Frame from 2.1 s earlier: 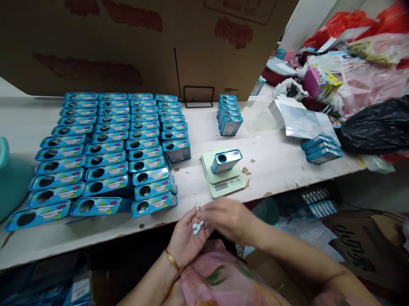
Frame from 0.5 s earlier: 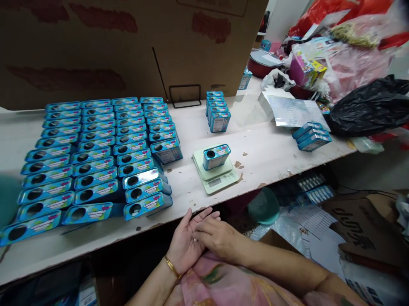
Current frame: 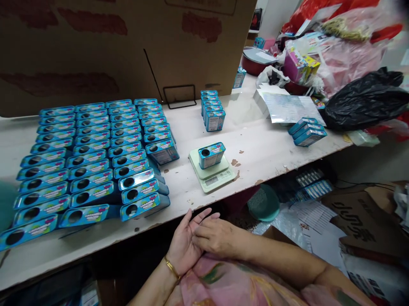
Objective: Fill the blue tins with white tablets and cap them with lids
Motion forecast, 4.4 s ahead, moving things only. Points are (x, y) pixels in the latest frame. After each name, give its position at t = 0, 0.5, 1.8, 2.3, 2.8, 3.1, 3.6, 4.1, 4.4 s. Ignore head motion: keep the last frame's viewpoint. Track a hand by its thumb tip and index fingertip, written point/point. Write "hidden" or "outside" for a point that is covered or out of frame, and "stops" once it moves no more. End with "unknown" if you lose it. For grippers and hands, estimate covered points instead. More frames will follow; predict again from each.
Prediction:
handful of white tablets: hidden hidden hidden hidden (105, 247) (183, 217) (194, 211) stops
left hand: (195, 212)/(211, 211) (191, 210)/(206, 206) outside unknown
right hand: (200, 246)/(199, 243) (197, 239)/(197, 237) (197, 224)/(191, 224) (200, 235)/(195, 235) (190, 244)/(185, 237) (190, 241)/(182, 229) (196, 226)/(192, 221) (196, 221)/(190, 216) (195, 222)/(189, 219)

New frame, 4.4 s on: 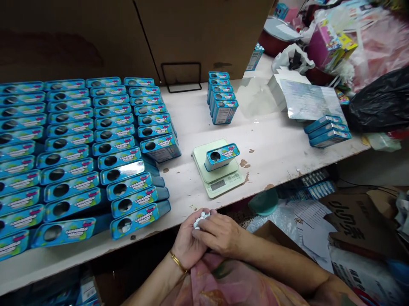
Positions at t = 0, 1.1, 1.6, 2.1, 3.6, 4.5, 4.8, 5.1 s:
blue tin: (222, 157) (218, 160) (168, 165) stops
blue tin: (226, 112) (226, 112) (226, 112) (222, 112) (220, 161) (220, 161) (219, 160) (206, 186)
handful of white tablets: (201, 220) (192, 232) (189, 241) (188, 239) (194, 233) (200, 230) (192, 224) (192, 203)
left hand: (204, 211)/(207, 210) (194, 219)/(196, 221) (191, 225)/(193, 227) (191, 224)/(193, 224) (198, 216)/(200, 213) (202, 213)/(204, 214) (194, 206)/(195, 210) (191, 188)/(194, 190)
right hand: (200, 239)/(194, 234) (225, 166)/(219, 143) (179, 167)/(166, 154) (227, 110)/(224, 108) (210, 232)/(201, 229) (213, 237)/(203, 232) (227, 167)/(231, 145) (225, 186)/(209, 177)

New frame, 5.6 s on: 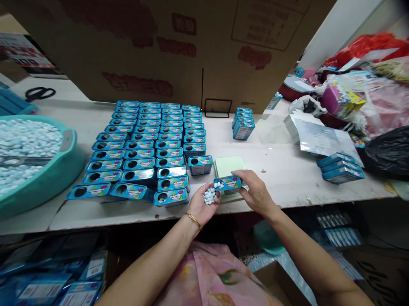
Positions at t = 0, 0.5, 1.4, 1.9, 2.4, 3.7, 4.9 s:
blue tin: (228, 184) (200, 174) (199, 171) stops
blue tin: (243, 130) (243, 130) (238, 152) (236, 168) stops
handful of white tablets: (210, 196) (198, 215) (199, 218) (204, 223) (208, 227) (217, 195) (209, 227)
left hand: (211, 183)/(213, 184) (201, 202)/(204, 204) (203, 205)/(205, 207) (209, 209)/(210, 208) (213, 214)/(216, 212) (216, 184)/(223, 180) (212, 212)/(213, 211)
right hand: (237, 186)/(232, 173) (206, 178)/(207, 166) (242, 153)/(241, 153) (214, 225)/(209, 216) (220, 230)/(218, 228) (237, 171)/(229, 169) (217, 226)/(211, 223)

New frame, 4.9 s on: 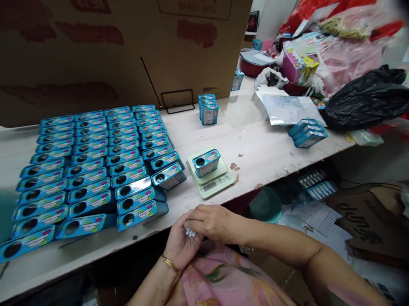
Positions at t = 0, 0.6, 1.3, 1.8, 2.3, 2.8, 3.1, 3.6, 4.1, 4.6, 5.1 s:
blue tin: (206, 162) (206, 162) (206, 162) (207, 163) (206, 164) (199, 194) (199, 199) (191, 176) (170, 186) (174, 181) (174, 181)
blue tin: (209, 115) (209, 115) (209, 115) (209, 115) (209, 115) (209, 115) (209, 115) (209, 115) (209, 115) (208, 112) (206, 147)
handful of white tablets: (190, 232) (193, 221) (177, 239) (169, 246) (170, 259) (180, 248) (187, 215) (178, 198) (118, 238) (135, 237) (121, 245)
left hand: (193, 214)/(191, 214) (193, 209)/(197, 206) (179, 228)/(183, 222) (170, 235)/(175, 227) (170, 246)/(176, 237) (180, 230)/(186, 228) (189, 197)/(193, 198) (181, 181)/(184, 181) (131, 216)/(134, 217) (142, 220)/(142, 218) (133, 222)/(132, 219)
right hand: (196, 230)/(190, 228) (205, 168)/(195, 167) (233, 167)/(227, 159) (213, 172)/(212, 147) (212, 169)/(208, 148) (212, 198)/(205, 186) (211, 199)/(197, 191) (206, 174)/(189, 165) (179, 187)/(172, 175) (208, 109)/(206, 106) (212, 138)/(209, 139)

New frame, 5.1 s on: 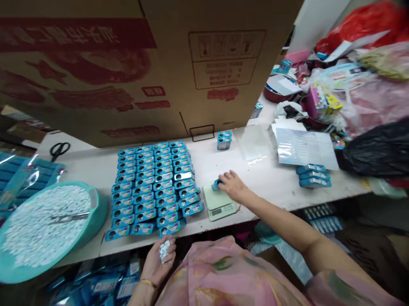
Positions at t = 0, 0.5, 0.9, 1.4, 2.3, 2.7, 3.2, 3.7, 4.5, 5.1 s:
blue tin: (218, 184) (215, 199) (215, 199) (215, 199) (214, 198) (200, 206) (206, 206) (218, 196) stops
handful of white tablets: (164, 251) (172, 247) (179, 251) (207, 239) (188, 224) (193, 211) (198, 209) (187, 214) (190, 245) (187, 244)
left hand: (170, 237)/(170, 236) (179, 233)/(186, 228) (187, 236)/(192, 235) (211, 226)/(213, 227) (188, 214)/(191, 210) (195, 200)/(199, 196) (199, 198)/(200, 196) (188, 206)/(191, 202) (194, 232)/(197, 228) (192, 233)/(193, 231)

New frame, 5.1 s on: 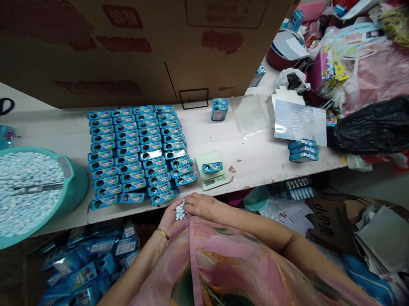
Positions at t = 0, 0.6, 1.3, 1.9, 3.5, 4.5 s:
blue tin: (220, 112) (220, 112) (220, 112) (220, 112) (216, 111) (210, 161)
handful of white tablets: (181, 210) (186, 207) (187, 198) (169, 208) (153, 218) (173, 207)
left hand: (186, 201)/(187, 199) (188, 197)/(189, 195) (188, 189)/(191, 186) (168, 200)/(170, 196) (153, 209)/(152, 200) (174, 197)/(178, 190)
right hand: (191, 212)/(187, 211) (193, 204)/(189, 204) (211, 171)/(205, 170) (234, 169)/(236, 160) (207, 107)/(205, 105) (184, 201)/(180, 194)

